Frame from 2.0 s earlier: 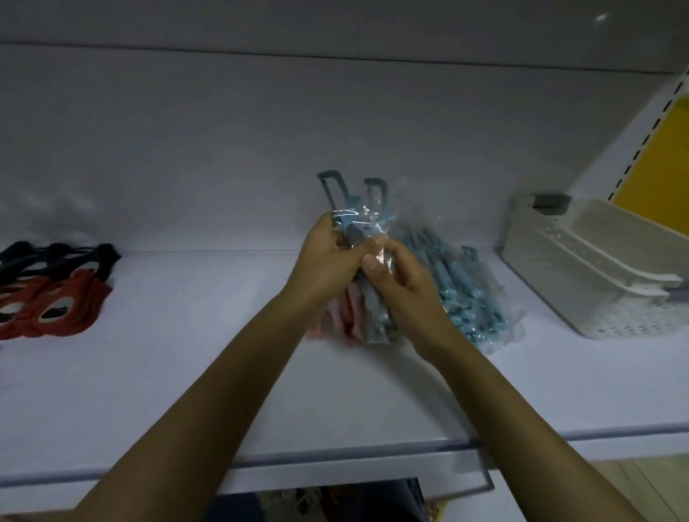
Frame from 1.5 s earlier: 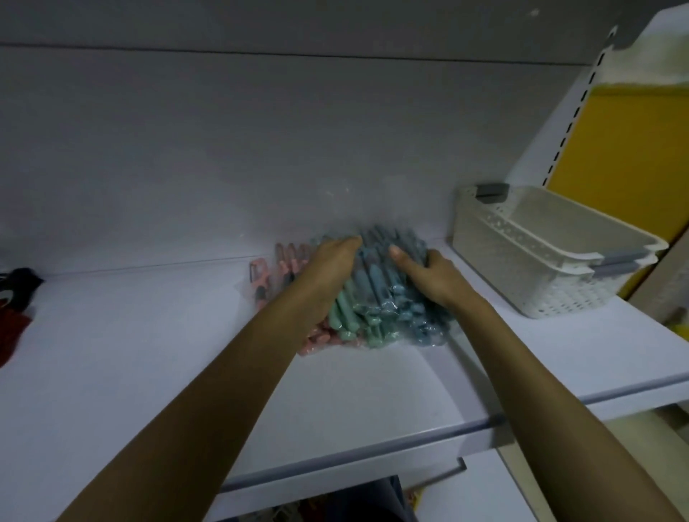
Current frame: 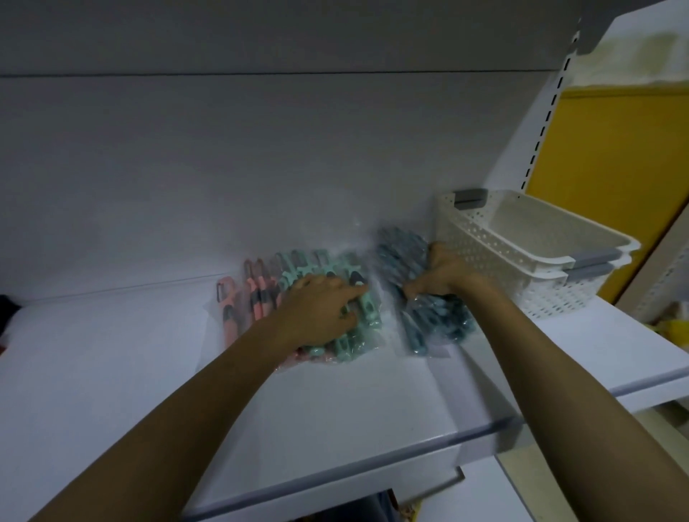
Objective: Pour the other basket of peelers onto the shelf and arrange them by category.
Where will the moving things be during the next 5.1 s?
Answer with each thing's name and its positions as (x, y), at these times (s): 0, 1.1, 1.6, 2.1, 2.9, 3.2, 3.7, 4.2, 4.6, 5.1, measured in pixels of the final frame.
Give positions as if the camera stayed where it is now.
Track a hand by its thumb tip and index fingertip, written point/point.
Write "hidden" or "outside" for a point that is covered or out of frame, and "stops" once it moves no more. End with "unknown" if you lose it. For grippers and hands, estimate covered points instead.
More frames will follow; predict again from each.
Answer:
large bunch of blue peelers: (420, 291) (427, 292) (390, 238) (91, 292) (99, 339) (113, 332) (119, 340) (120, 326) (123, 329) (129, 325)
left hand: (355, 312)/(366, 287) (416, 259)/(399, 274) (416, 240)/(402, 231) (97, 335)/(39, 275) (89, 369)/(99, 317) (107, 351)/(99, 314) (94, 362)/(101, 330) (92, 317)/(99, 314) (75, 304)/(74, 296) (75, 322)/(80, 292)
right hand: (400, 295)/(427, 254) (429, 282)/(421, 285) (412, 234)/(385, 232) (81, 333)/(76, 298) (89, 326)/(106, 304) (86, 331)/(129, 295) (157, 328)/(114, 344) (125, 305)/(119, 312) (115, 294)/(134, 296) (137, 298)/(158, 273)

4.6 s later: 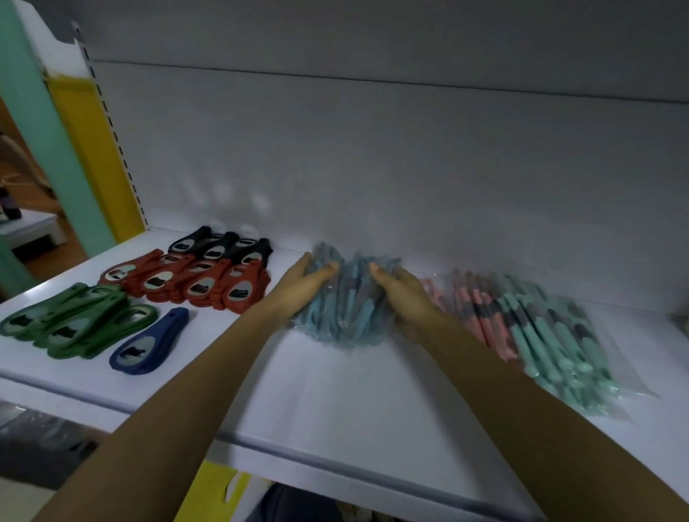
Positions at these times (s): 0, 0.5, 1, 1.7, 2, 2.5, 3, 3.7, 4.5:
bunch of pink peelers: (477, 320) (477, 320) (477, 320) (477, 320) (477, 320) (486, 328) (552, 338) (566, 339) (548, 337)
bunch of mint green peelers: (559, 343) (559, 343) (559, 343) (559, 343) (559, 343) (566, 343) (635, 354) (645, 359) (665, 355)
left hand: (338, 265)/(325, 257) (345, 280)/(341, 256) (359, 325)/(349, 295) (361, 331)/(356, 278) (378, 287)/(376, 278) (514, 320)/(501, 295) (577, 336)/(573, 313) (595, 347)/(623, 359) (583, 368)/(604, 354)
right hand: (367, 267)/(368, 271) (377, 275)/(390, 258) (390, 288)/(385, 269) (332, 276)/(346, 268) (378, 275)/(371, 285) (527, 322)/(547, 304) (594, 341)/(626, 330) (616, 356)/(662, 331) (616, 343)/(616, 324)

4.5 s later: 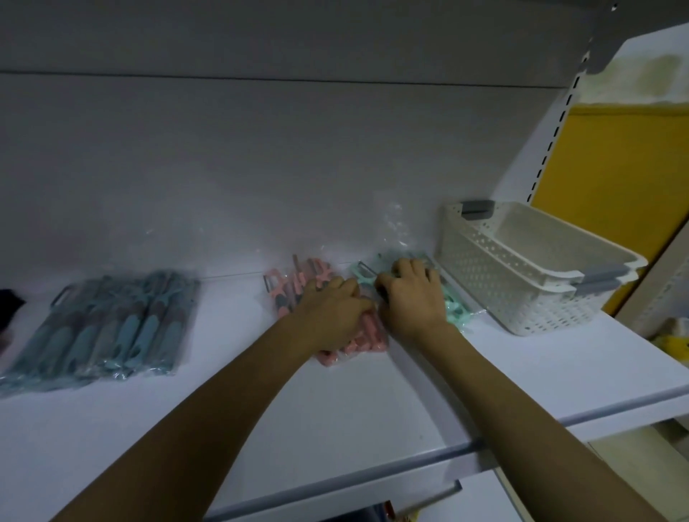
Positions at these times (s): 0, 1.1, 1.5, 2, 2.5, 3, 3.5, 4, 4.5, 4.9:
bunch of pink peelers: (325, 307) (325, 256) (330, 288) (317, 293) (281, 312) (267, 302) (268, 307) stops
bunch of mint green peelers: (415, 291) (429, 294) (429, 294) (429, 294) (429, 294) (429, 294) (429, 294) (429, 294) (407, 295) (405, 295)
left hand: (357, 324)/(373, 305) (328, 283)/(307, 243) (319, 312)/(311, 271) (310, 321)/(311, 297) (253, 288)/(234, 277) (296, 344)/(289, 286) (298, 353)/(284, 305) (319, 335)/(317, 281) (397, 311)/(382, 291) (396, 281)/(390, 292)
right hand: (380, 293)/(381, 277) (314, 270)/(313, 256) (335, 307)/(323, 282) (307, 321)/(298, 304) (310, 274)/(317, 277) (297, 292)/(289, 288) (322, 300)/(317, 306) (341, 294)/(342, 283) (406, 278)/(429, 287) (395, 288)/(408, 289)

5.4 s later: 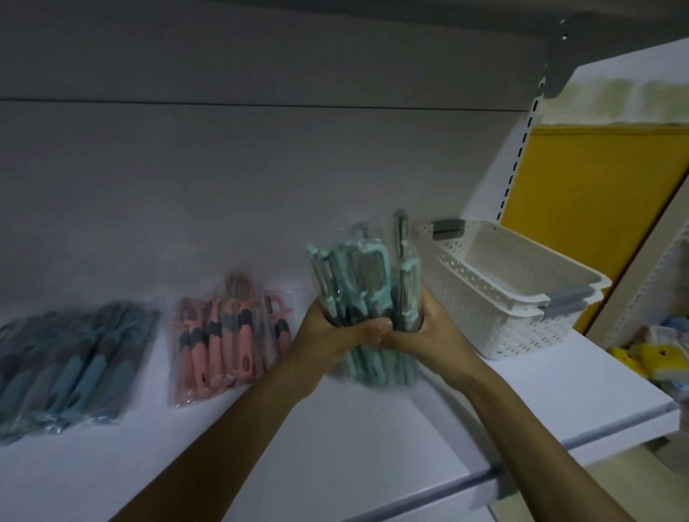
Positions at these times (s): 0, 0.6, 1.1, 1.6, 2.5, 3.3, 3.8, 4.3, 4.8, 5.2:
bunch of mint green peelers: (368, 307) (393, 325) (387, 317) (378, 318) (349, 315) (354, 313) (354, 313) (373, 311) stops
left hand: (393, 327)/(380, 296) (389, 340)/(395, 319) (395, 305)/(393, 288) (361, 313)/(379, 311) (384, 345)/(337, 293) (359, 352)/(361, 309) (375, 349)/(368, 304) (298, 357)/(281, 286) (221, 394)/(217, 322) (236, 379)/(228, 317)
right hand: (370, 337)/(382, 279) (396, 348)/(396, 316) (402, 311)/(384, 288) (358, 342)/(369, 309) (372, 300)/(370, 322) (358, 317)/(366, 307) (367, 312)/(376, 290) (296, 318)/(288, 299) (223, 331)/(227, 320) (241, 331)/(248, 308)

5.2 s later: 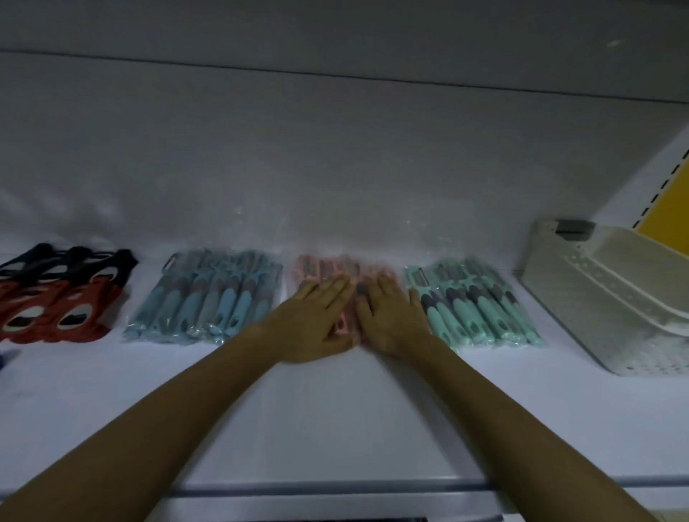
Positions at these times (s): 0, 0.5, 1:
left hand: (355, 336)/(350, 281) (355, 337)/(340, 281) (281, 300)/(284, 261)
right hand: (361, 295)/(364, 277) (362, 298)/(364, 277) (289, 293)/(290, 273)

